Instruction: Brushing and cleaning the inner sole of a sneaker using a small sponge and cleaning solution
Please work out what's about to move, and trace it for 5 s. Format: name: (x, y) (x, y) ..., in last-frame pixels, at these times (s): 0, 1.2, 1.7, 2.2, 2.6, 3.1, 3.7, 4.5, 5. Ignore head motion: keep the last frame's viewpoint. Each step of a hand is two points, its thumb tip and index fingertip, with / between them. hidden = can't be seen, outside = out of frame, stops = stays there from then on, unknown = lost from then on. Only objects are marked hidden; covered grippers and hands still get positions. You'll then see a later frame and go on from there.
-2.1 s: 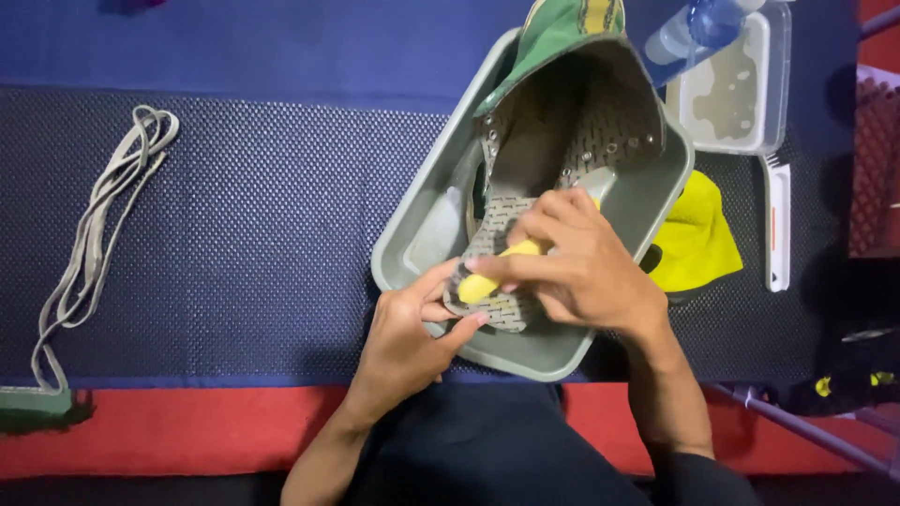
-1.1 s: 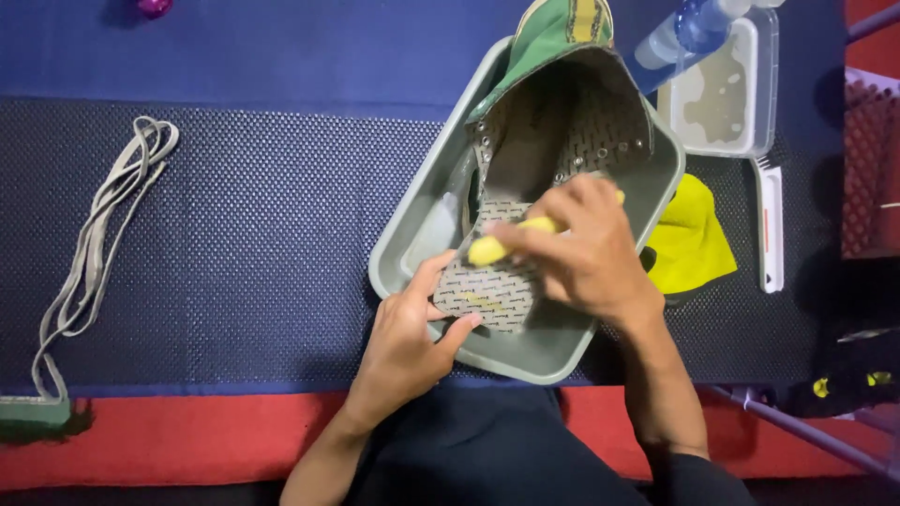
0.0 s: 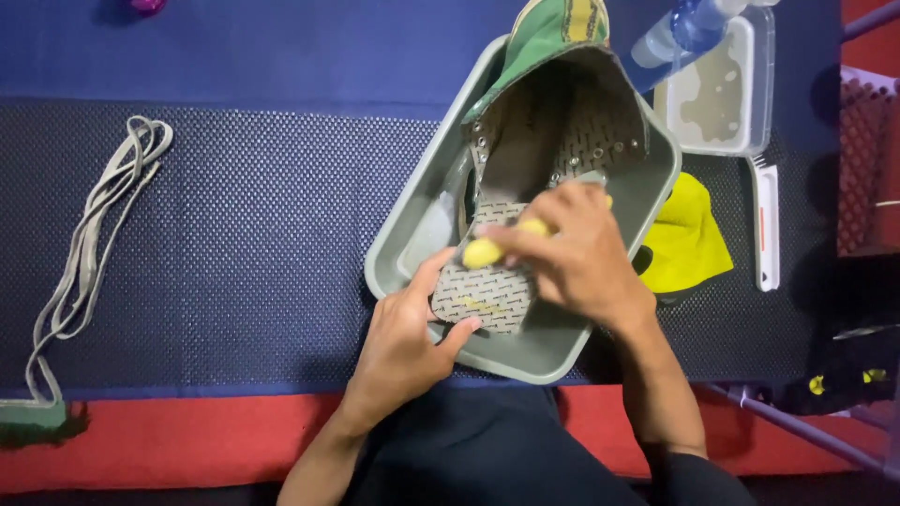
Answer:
yellow scrub brush: (534, 228) (540, 234) (526, 259) (531, 259) (528, 264) (529, 264) (534, 252) (528, 251) (519, 273)
right hand: (507, 247)/(483, 231) (509, 256)/(485, 239) (507, 269)/(472, 263) (512, 274)/(477, 265) (504, 283)/(473, 268) (509, 277)/(474, 266) (504, 271)/(480, 254) (505, 262)/(472, 253) (496, 291)/(459, 277)

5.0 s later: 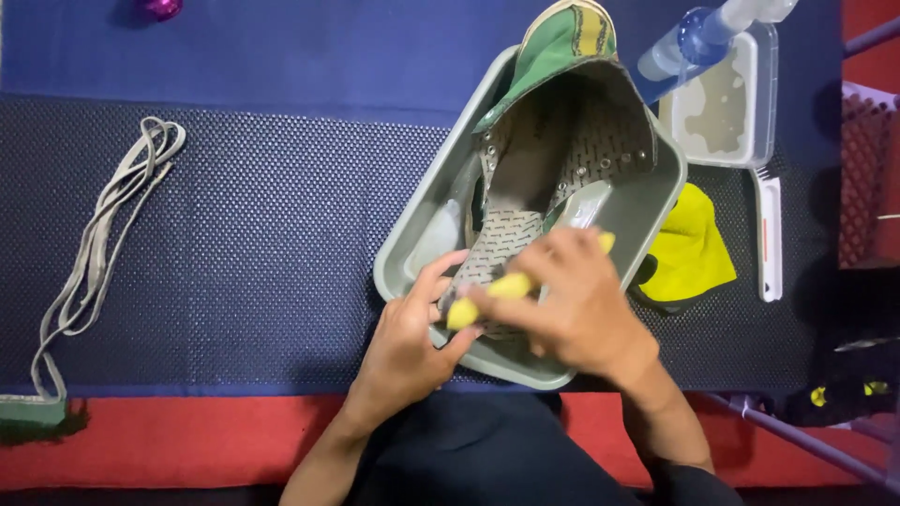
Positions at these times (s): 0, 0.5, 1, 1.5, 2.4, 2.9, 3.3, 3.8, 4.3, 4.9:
yellow scrub brush: (526, 280) (527, 293) (536, 265) (527, 300) (557, 289) (771, 168) (752, 148) outside (789, 226) (621, 287)
left hand: (478, 329)/(470, 253) (471, 337)/(469, 257) (481, 330)/(463, 270) (468, 341)/(460, 267) (470, 334)/(457, 269) (489, 334)/(470, 277) (505, 349)/(463, 277) (509, 346)/(465, 281) (514, 347)/(468, 278) (501, 332)/(485, 307)
right hand: (502, 297)/(467, 282) (507, 301)/(470, 300) (516, 273)/(478, 263) (503, 313)/(470, 303) (538, 295)/(498, 289) (759, 174)/(767, 143) (750, 145)/(748, 122) outside outside/(882, 221) (596, 309)/(581, 286)

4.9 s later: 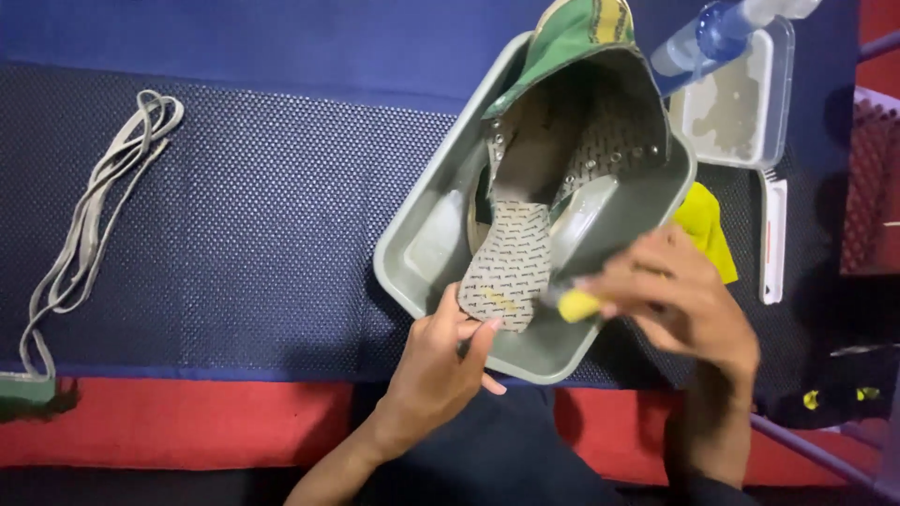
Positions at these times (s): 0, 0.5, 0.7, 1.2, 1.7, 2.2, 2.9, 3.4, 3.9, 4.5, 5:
yellow scrub brush: (623, 284) (586, 272) (592, 273) (567, 302) (588, 280) (563, 290) (558, 268) (556, 264) (538, 280) (558, 249) (548, 268)
left hand: (499, 325)/(484, 299) (488, 317)/(499, 321) (483, 315)/(475, 351) (486, 319)/(490, 339) (482, 322)/(470, 350) (477, 319)/(493, 318) (464, 310)/(483, 341) (461, 314)/(486, 335) (501, 337)/(494, 300) (495, 322)/(470, 264) (491, 321)/(465, 252)
right hand: (597, 305)/(582, 281) (593, 274)/(542, 287) (587, 274)/(545, 280) (549, 312)/(512, 326) (572, 286)/(540, 290) (560, 303)/(508, 307) (553, 273)/(507, 284) (543, 269)/(503, 279) (529, 284)/(490, 298) (550, 263)/(511, 258) (544, 272)/(495, 277)

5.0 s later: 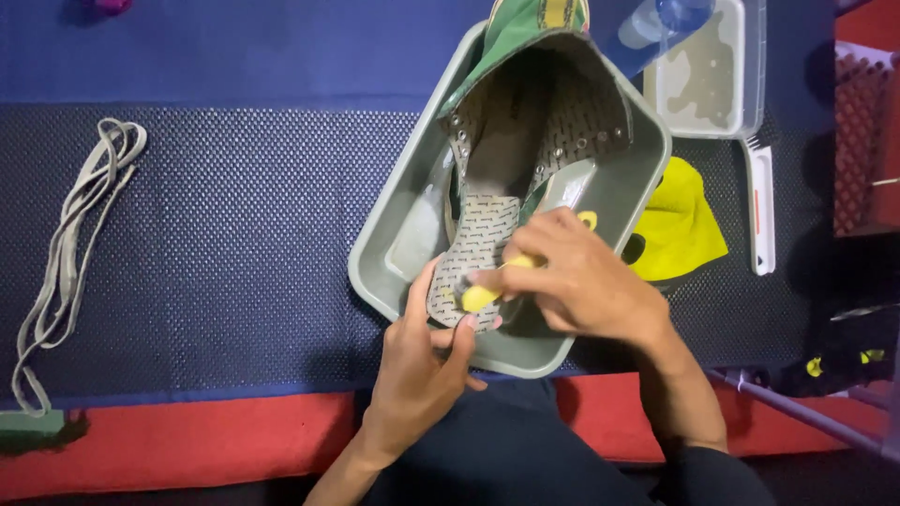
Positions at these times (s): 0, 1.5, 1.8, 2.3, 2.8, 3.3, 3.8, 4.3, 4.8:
yellow scrub brush: (525, 263) (539, 251) (551, 240) (549, 231) (547, 226) (536, 242) (550, 233) (559, 220) (533, 228)
left hand: (470, 323)/(440, 255) (485, 256)/(444, 229) (445, 254)/(447, 222) (445, 248)/(452, 221) (439, 255)/(454, 216) (442, 257)/(456, 216) (445, 267)/(440, 206) (457, 264)/(478, 210) (444, 269)/(449, 219)
right hand: (522, 267)/(471, 277) (535, 271)/(507, 267) (547, 267)/(501, 256) (536, 243)/(493, 245) (538, 241)/(488, 240) (540, 255)/(484, 259) (541, 245)/(489, 243) (541, 226)/(505, 221) (512, 238)/(474, 235)

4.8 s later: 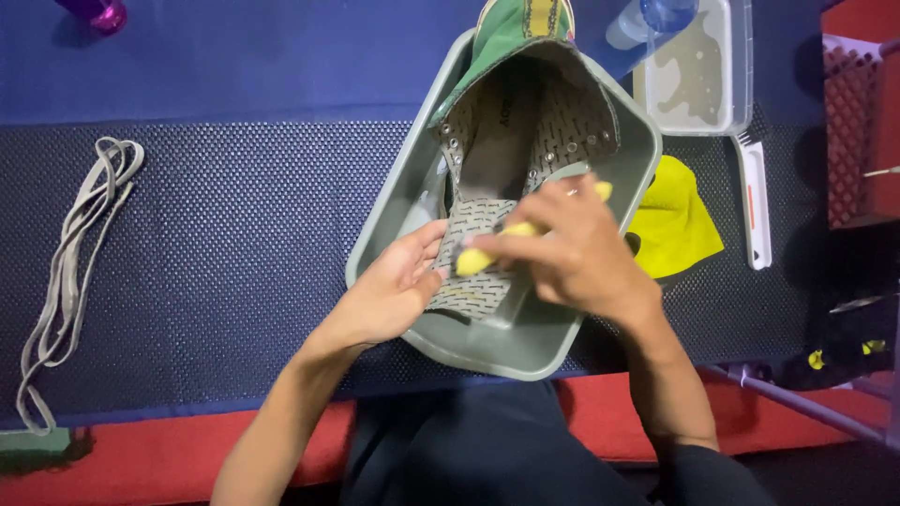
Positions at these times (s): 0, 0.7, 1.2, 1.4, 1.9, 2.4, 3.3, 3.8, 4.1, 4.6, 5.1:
yellow scrub brush: (530, 229) (524, 223) (525, 216) (526, 212) (514, 228) (525, 214) (528, 212) (528, 212) (503, 240) (515, 229) (535, 223)
left hand: (443, 272)/(447, 222) (436, 271)/(443, 219) (437, 271)/(459, 213) (440, 270)/(462, 211) (437, 275)/(451, 216) (434, 273)/(469, 218) (431, 281)/(478, 218) (431, 288)/(460, 212) (460, 275)/(468, 213) (439, 294)/(474, 214) (432, 296)/(454, 213)
right hand: (510, 239)/(471, 238) (491, 238)/(464, 230) (503, 222)/(463, 215) (518, 222)/(465, 206) (506, 233)/(453, 229) (505, 217)/(464, 213) (489, 229)/(470, 218) (504, 220)/(466, 210) (518, 247)/(441, 249) (488, 245)/(455, 237) (508, 232)/(471, 225)

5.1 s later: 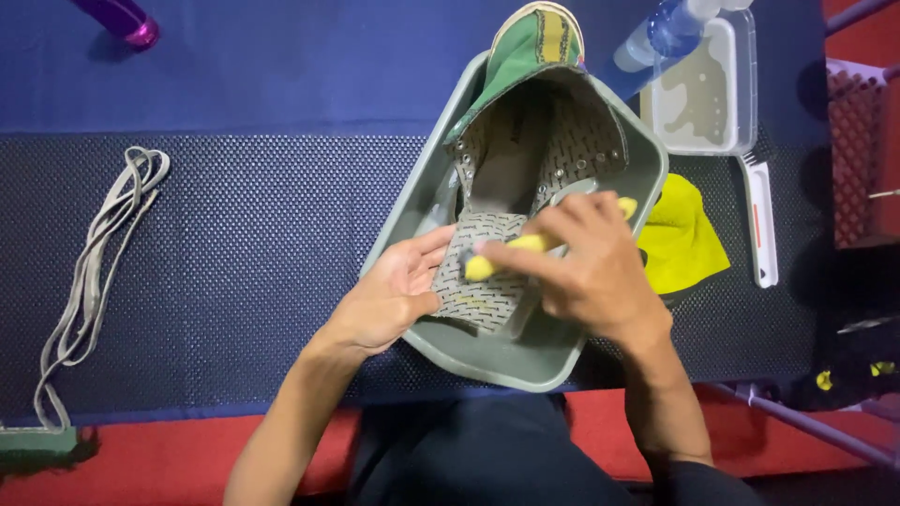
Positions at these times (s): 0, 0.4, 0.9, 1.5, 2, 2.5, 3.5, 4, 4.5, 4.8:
yellow scrub brush: (544, 239) (538, 245) (535, 254) (527, 228) (526, 236) (509, 265) (540, 249) (554, 250) (554, 277) (567, 268)
left hand: (443, 307)/(466, 227) (439, 307)/(474, 227) (451, 306)/(480, 230) (447, 305)/(478, 229) (447, 311)/(479, 228) (466, 307)/(487, 230) (442, 308)/(471, 227) stops
right hand: (518, 247)/(483, 239) (516, 258)/(479, 251) (518, 259)/(473, 257) (508, 241)/(466, 229) (489, 260)/(463, 242) (519, 274)/(449, 272) (514, 264)/(479, 250) (538, 262)/(488, 253) (559, 279)/(490, 283) (567, 285)/(503, 271)

